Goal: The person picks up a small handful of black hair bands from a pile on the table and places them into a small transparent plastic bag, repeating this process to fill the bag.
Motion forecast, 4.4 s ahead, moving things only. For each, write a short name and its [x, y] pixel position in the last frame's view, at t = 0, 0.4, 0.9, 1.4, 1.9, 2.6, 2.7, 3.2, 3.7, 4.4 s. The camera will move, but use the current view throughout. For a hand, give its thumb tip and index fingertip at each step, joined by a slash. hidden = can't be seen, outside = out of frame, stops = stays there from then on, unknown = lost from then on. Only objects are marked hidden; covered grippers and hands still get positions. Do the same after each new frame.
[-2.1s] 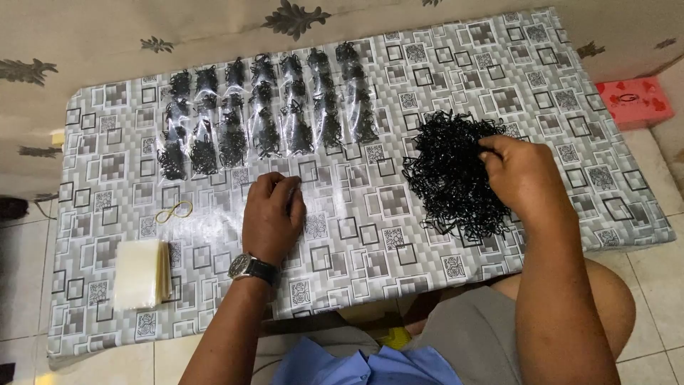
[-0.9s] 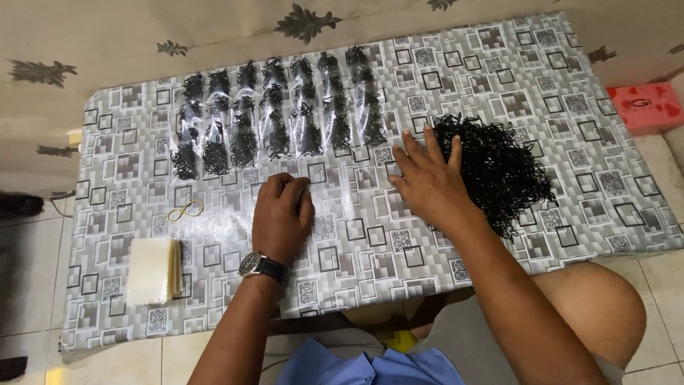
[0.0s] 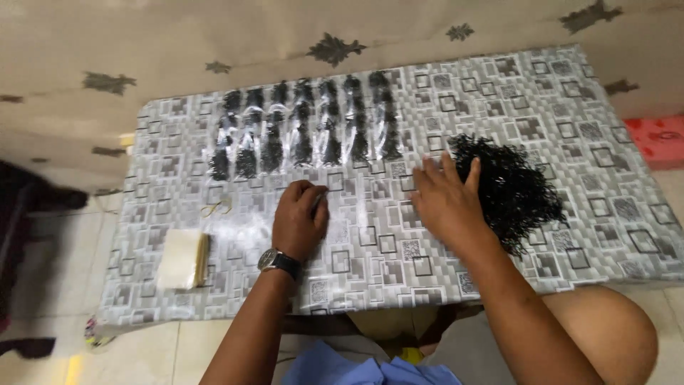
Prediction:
small transparent plastic bag: [181, 258] [181, 258] [183, 258] [232, 245] [399, 223] [386, 223] [386, 225] [381, 231] [395, 225] hidden
left hand: [323, 198]/[325, 188] [217, 255]/[201, 237] [190, 264]/[190, 260] [232, 237]/[227, 227] [393, 217]/[383, 200] [382, 213]/[382, 207] [379, 210]/[383, 210] [381, 212]/[384, 213] [402, 238]/[397, 197] [386, 214]/[383, 194]
right hand: [413, 193]/[417, 172] [409, 203]/[422, 172] [415, 200]/[426, 175] [402, 219]/[399, 195] [412, 211]/[407, 211] [392, 216]/[391, 213] [392, 216]/[391, 217] [394, 221]/[394, 219] [407, 208]/[405, 208] [375, 308]/[372, 316]

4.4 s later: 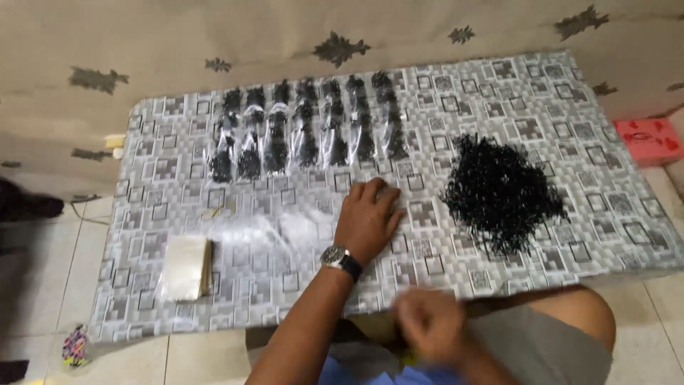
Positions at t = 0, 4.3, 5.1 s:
left hand: [402, 214]/[399, 194] [389, 198]/[389, 180] [372, 189]/[368, 177]

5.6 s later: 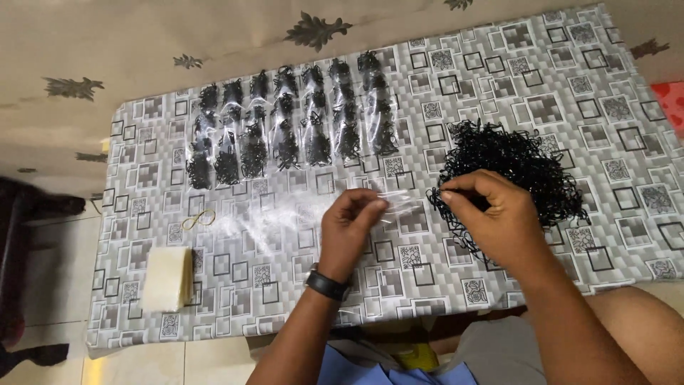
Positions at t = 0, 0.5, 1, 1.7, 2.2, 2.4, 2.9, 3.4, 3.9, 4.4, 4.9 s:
small transparent plastic bag: [395, 205] [400, 215] [405, 215] [409, 215] [405, 214] [400, 211] [413, 186] [406, 172] [409, 172] [410, 181] [399, 174]
pinch of black hair bands: [434, 195] [424, 193] [414, 198] [426, 185] [411, 209] [405, 211] hidden hidden hidden hidden hidden
left hand: [381, 201]/[377, 193] [386, 204]/[383, 191] [386, 201]/[389, 200] [397, 207]/[400, 208] [394, 209]/[396, 200] [390, 207]/[390, 191] [410, 188]/[418, 163] [411, 186]/[417, 156] [413, 190]/[418, 159] [420, 199]/[429, 170] [405, 182]/[407, 149]
right hand: [448, 197]/[443, 191] [429, 198]/[425, 191] [422, 204]/[418, 196] [435, 189]/[429, 183] [419, 211]/[409, 205] [414, 212]/[402, 208] [437, 187]/[426, 180] [431, 171]/[420, 167] [430, 173]/[421, 156] [424, 184]/[420, 175] [466, 186]/[462, 177]

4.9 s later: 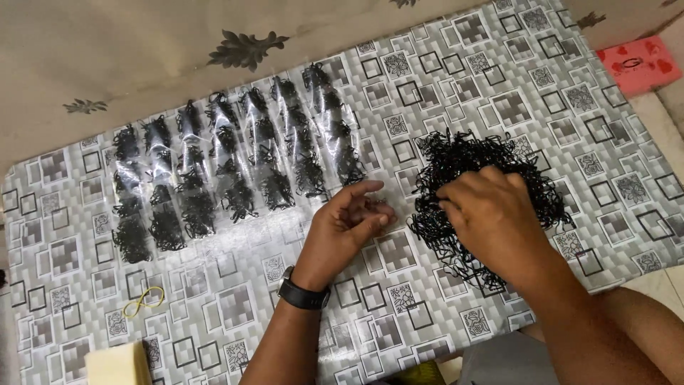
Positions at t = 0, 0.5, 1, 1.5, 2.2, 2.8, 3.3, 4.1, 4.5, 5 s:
small transparent plastic bag: [376, 211] [393, 207] [388, 207] [395, 200] [380, 191] [386, 198] [403, 210] [399, 215] [403, 212] [402, 209]
left hand: [385, 219]/[380, 180] [397, 223]/[395, 184] [393, 225]/[389, 182] [394, 222]/[392, 179] [386, 205]/[381, 165] [391, 212]/[389, 175] [408, 223]/[412, 194] [410, 228]/[413, 198] [412, 228]/[414, 192] [397, 210]/[402, 199]
right hand: [449, 209]/[444, 199] [426, 189]/[422, 180] [409, 185]/[396, 181] [413, 184]/[402, 183] [389, 170]/[381, 165] [448, 200]/[446, 187] [429, 194]/[427, 189] [423, 203]/[414, 198] [424, 203]/[413, 191] [436, 225]/[435, 209]

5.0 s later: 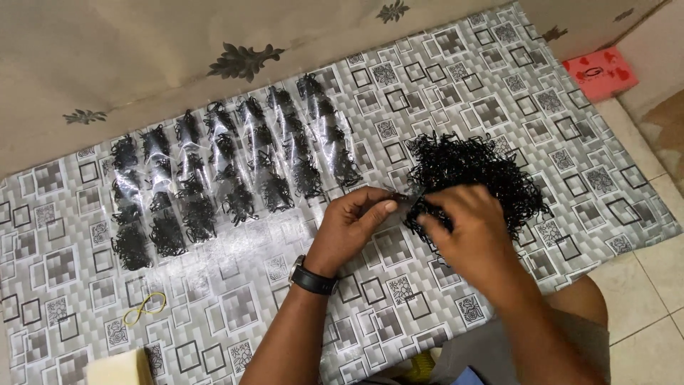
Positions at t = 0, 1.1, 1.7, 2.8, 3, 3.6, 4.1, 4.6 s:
small transparent plastic bag: [398, 203] [403, 207] [404, 207] [386, 213] [394, 214] [396, 214] stops
left hand: [393, 205]/[397, 195] [406, 223]/[409, 194] [406, 225]/[408, 197] [397, 227]/[396, 196] [401, 230]/[401, 199] [403, 233]/[403, 196] [405, 232]/[405, 193] [409, 234]/[408, 192]
right hand: [429, 218]/[427, 203] [436, 199]/[431, 195] [435, 186]/[422, 180] [407, 198]/[397, 195] [417, 200]/[403, 199] [414, 196]/[402, 193] [418, 196]/[408, 192] [415, 203]/[405, 201]

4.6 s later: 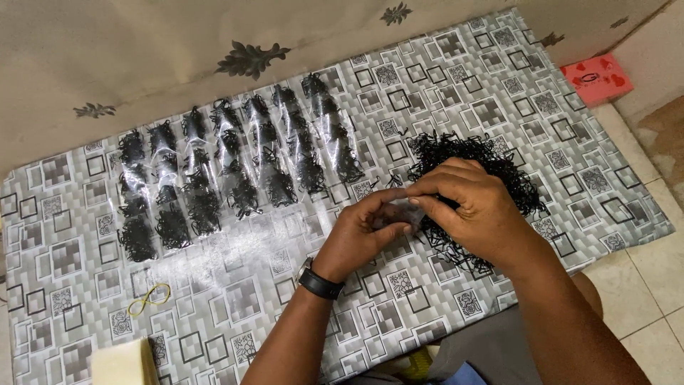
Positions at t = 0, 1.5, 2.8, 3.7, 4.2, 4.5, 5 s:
small transparent plastic bag: [402, 211] [405, 206] [364, 190] [354, 180] [373, 200] [336, 183] [318, 175]
small plastic bag filled with black hair bands: [346, 165] [346, 165] [346, 165] [346, 165] [346, 165] [396, 150] [365, 167]
left hand: [410, 229]/[410, 187] [404, 227]/[404, 185] [372, 200]/[364, 171] [355, 184]/[347, 159] [390, 208]/[383, 174] [349, 187]/[340, 157] [325, 173]/[312, 146]
right hand: [417, 197]/[408, 195] [424, 187]/[410, 171] [416, 173]/[418, 150] [383, 199]/[375, 177] [438, 188]/[444, 166] [392, 186]/[388, 171] [367, 183]/[377, 143]

